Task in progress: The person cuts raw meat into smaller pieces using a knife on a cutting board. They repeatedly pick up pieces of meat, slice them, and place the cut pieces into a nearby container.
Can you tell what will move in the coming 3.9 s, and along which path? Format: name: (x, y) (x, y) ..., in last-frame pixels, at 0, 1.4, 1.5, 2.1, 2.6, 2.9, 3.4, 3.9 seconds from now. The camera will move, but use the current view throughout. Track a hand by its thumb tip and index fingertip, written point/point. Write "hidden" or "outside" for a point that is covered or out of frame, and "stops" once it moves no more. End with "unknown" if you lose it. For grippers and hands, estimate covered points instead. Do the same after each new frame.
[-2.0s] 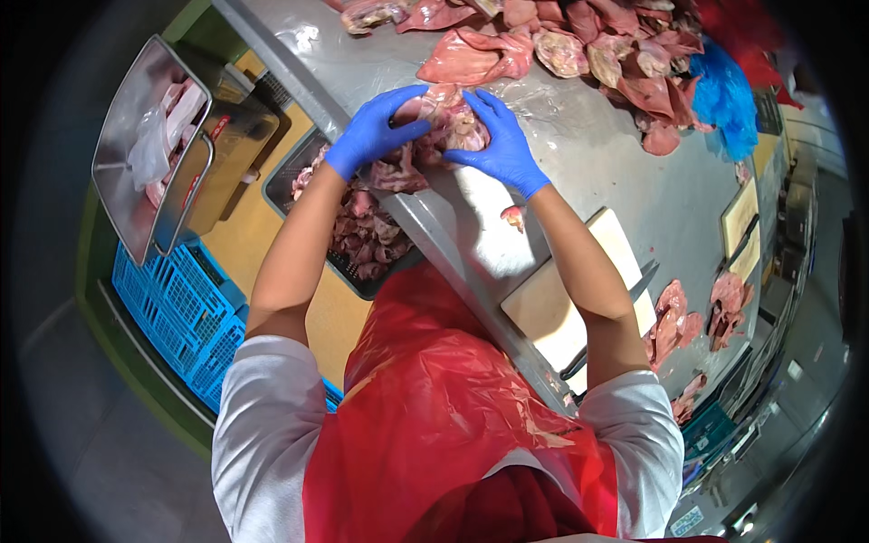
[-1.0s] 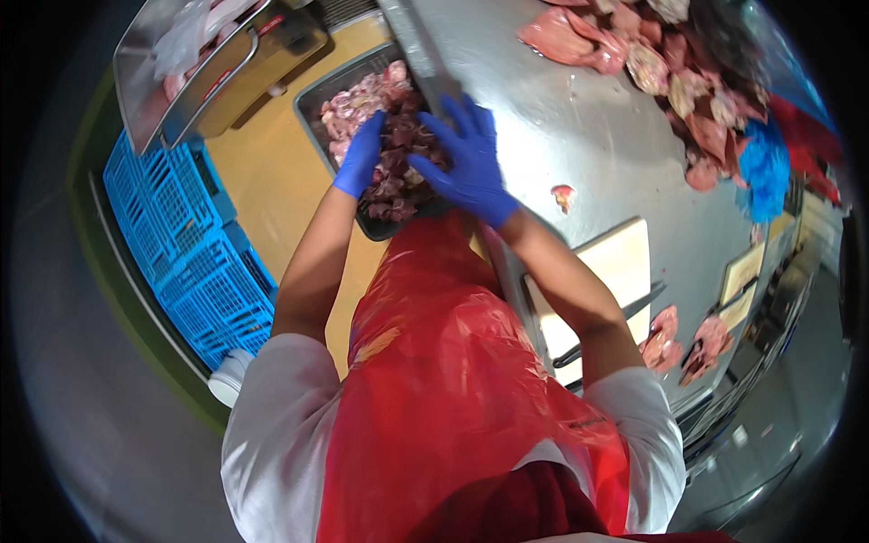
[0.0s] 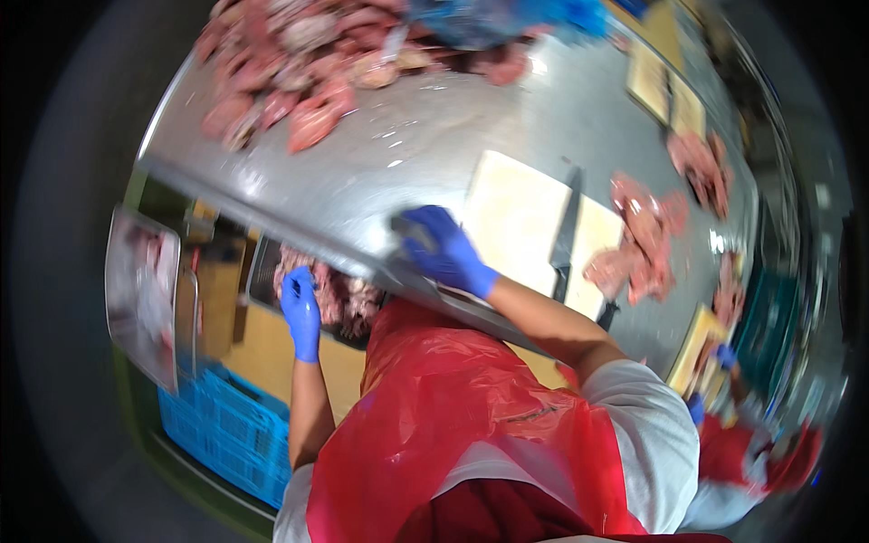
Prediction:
large black-handled knife: (566, 238) (613, 300) (520, 326) (278, 510) outside outside (368, 505) (360, 487)
black-handled honing steel: (607, 315) (456, 442) (397, 473) (350, 530) outside outside outside outside
left hand: (306, 275)/(307, 269) (525, 505)/(511, 504) (437, 533)/(428, 535) outside outside outside outside outside
right hand: (406, 247)/(408, 218) (596, 371)/(599, 358) (536, 404)/(525, 391) (302, 515)/(317, 508) outside/(359, 530) outside/(362, 525) (372, 518)/(377, 488) (366, 497)/(373, 468)

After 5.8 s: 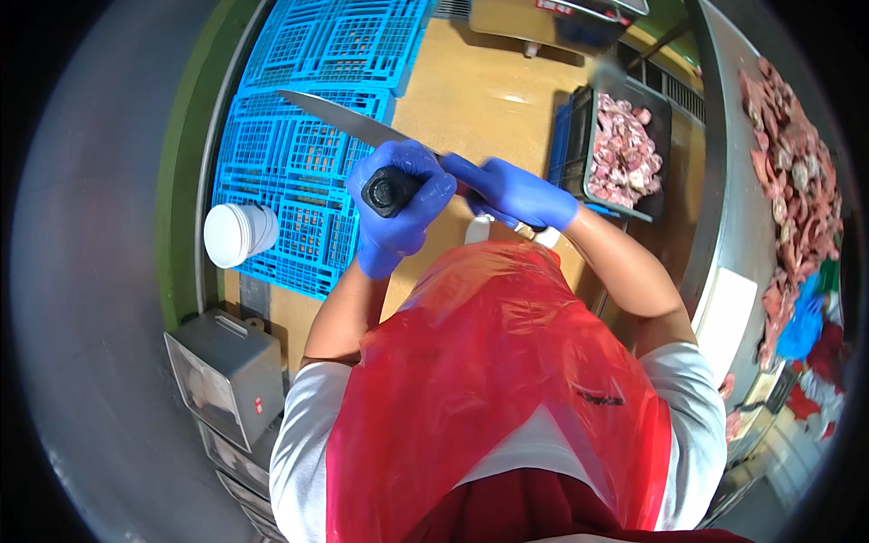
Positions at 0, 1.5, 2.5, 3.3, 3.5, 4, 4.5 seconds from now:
large black-handled knife: (384, 136) (609, 272) (691, 397) (708, 464) (675, 478) (683, 457) (698, 447)
black-handled honing steel: (394, 194) (627, 188) (742, 227) (737, 424) (695, 432) (688, 426) (658, 423)
left hand: (444, 182)/(426, 182) (600, 183)/(599, 177) (714, 258)/(719, 258) (715, 411)/(719, 419) (669, 420)/(671, 422) (667, 395)/(667, 397) (648, 391)/(644, 399)
right hand: (457, 167)/(496, 218) (609, 280)/(618, 294) (679, 406)/(657, 397) (695, 458)/(692, 450) (663, 469)/(661, 461) (670, 451)/(668, 445) (684, 441)/(680, 437)

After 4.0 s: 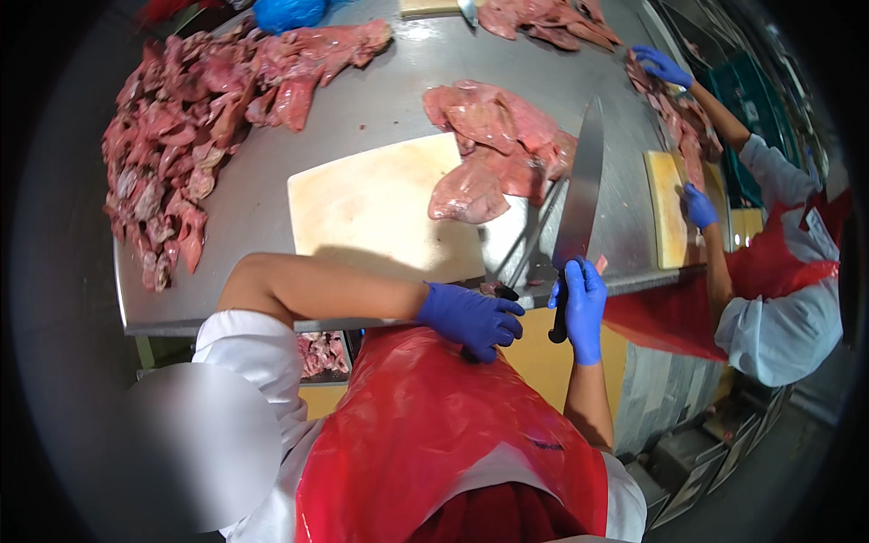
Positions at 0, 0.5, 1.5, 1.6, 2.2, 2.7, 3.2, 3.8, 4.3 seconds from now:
large black-handled knife: (577, 221) (553, 192) (427, 179) (407, 197) (415, 224) stops
black-handled honing steel: (516, 278) (535, 273) (546, 253) stops
white cutting board: (387, 214) (387, 214) (371, 230) (360, 226) (372, 226) stops
heap of raw pig ears: (174, 136) (174, 136) (174, 136) (174, 136) (182, 164) (193, 168) (181, 185) (163, 197) (168, 219)
left hand: (477, 350)/(479, 349) (495, 305)/(509, 298) (326, 193)/(319, 166) (300, 192)/(294, 172) (126, 189)/(136, 187) (142, 195)/(152, 191) (158, 216)/(164, 211) (167, 241)/(168, 237) (214, 265)/(192, 242)
right hand: (569, 263)/(561, 266) (549, 235)/(543, 243) (433, 210)/(444, 225) (422, 224)/(436, 240) (283, 79)/(287, 61) (220, 79)/(219, 76) (220, 115)/(215, 122) (165, 157)/(173, 125) (195, 194)/(190, 170)

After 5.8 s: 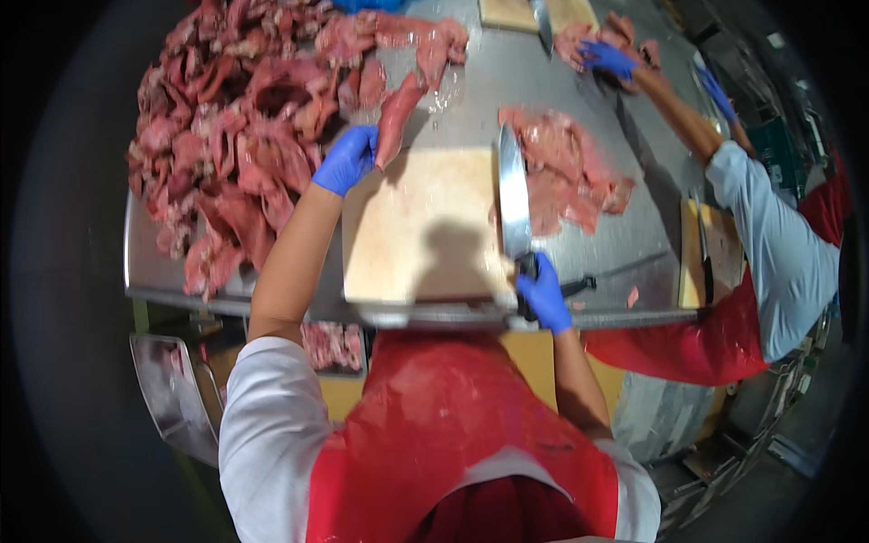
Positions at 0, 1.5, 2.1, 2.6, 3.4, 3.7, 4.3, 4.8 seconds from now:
large black-handled knife: (516, 220) (451, 253) (444, 221) (582, 272) (423, 212) (451, 262) (428, 230) (423, 221)
raw pig ear piece: (396, 119) (434, 218) (453, 224) (459, 220) (413, 219) (420, 224) (425, 220) (417, 210)
left hand: (383, 138)/(390, 141) (416, 246)/(411, 231) (415, 233)/(415, 235) (500, 202)/(499, 175) (402, 232)/(391, 212) (406, 230)/(396, 216) (407, 228)/(399, 225) (394, 220)/(388, 215)
right hand: (516, 279)/(521, 266) (454, 291)/(462, 277) (448, 259)/(453, 253) (565, 285)/(566, 287) (434, 241)/(442, 235) (462, 295)/(470, 288) (449, 265)/(448, 251) (439, 257)/(443, 247)

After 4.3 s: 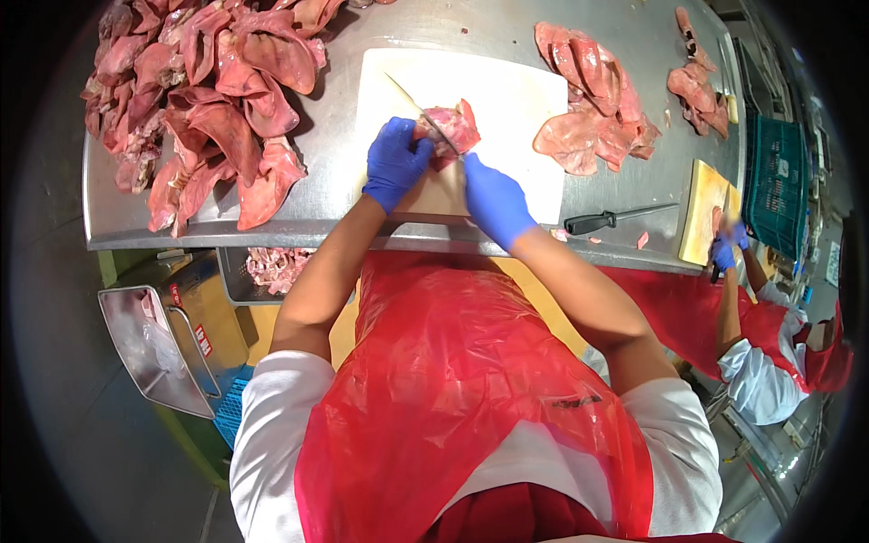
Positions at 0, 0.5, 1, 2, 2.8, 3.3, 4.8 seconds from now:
large black-handled knife: (447, 141) (442, 132) (454, 89) (522, 166) (489, 179) (525, 198) (542, 192)
raw pig ear piece: (448, 130) (439, 118) (414, 123) hidden hidden hidden hidden
raw pig ear piece: hidden hidden hidden (395, 141) (464, 137) (452, 55) (545, 61)
gristly pig ear base: hidden hidden hidden hidden hidden (473, 113) (437, 104)
left hand: (426, 137)/(417, 133) (411, 128)/(403, 121) (370, 125)/(376, 112) (387, 137)/(391, 134) (441, 148)/(431, 142) (447, 64)/(444, 55) (454, 106)/(454, 87)
right hand: (475, 182)/(473, 167) (461, 172)/(464, 161) (449, 104)/(447, 108) (515, 196)/(517, 204) (496, 214)/(502, 202) (534, 226)/(540, 228) (541, 220)/(545, 224)

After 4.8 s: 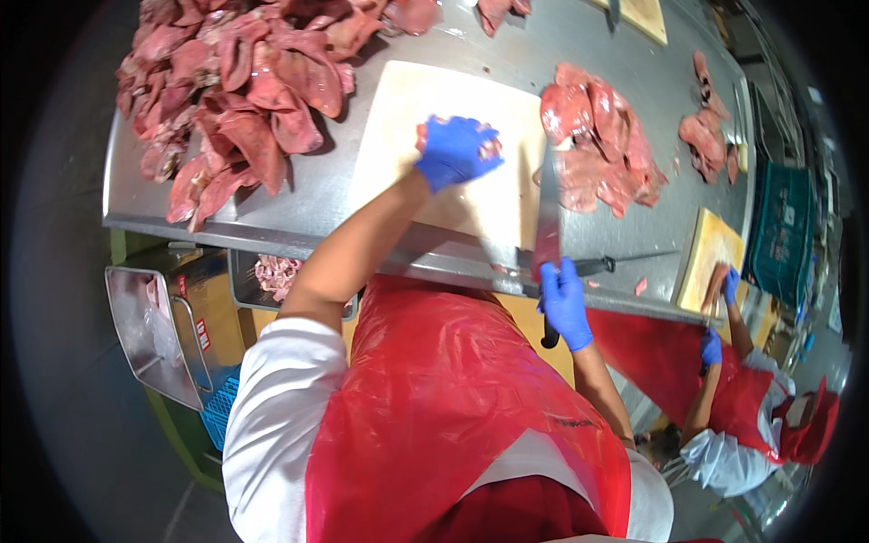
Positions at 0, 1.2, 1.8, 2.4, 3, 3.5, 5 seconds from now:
large black-handled knife: (549, 238) (554, 208) (514, 182) (519, 262) (505, 144) (483, 163) (511, 169)
gristly pig ear base: (459, 141) (283, 196) stops
raw pig ear piece: hidden (468, 146) (500, 160) (523, 71) (553, 69) stops
gristly pig ear base: hidden hidden hidden (517, 135) (475, 154) (445, 163) (332, 164)
raw pig ear piece: hidden (309, 80) (309, 80) (309, 80) (309, 80) (309, 80) (493, 146)
left hand: (475, 145)/(477, 127) (441, 153)/(432, 149) (469, 176)/(477, 168) (523, 110)/(511, 96) (469, 163)/(463, 142) (440, 177)/(430, 175) (464, 158)/(458, 153)
right hand: (544, 265)/(547, 269) (545, 233)/(544, 236) (507, 219)/(517, 214) (518, 279)/(524, 275) (505, 184)/(511, 183) (489, 188)/(496, 185) (523, 199)/(527, 189)

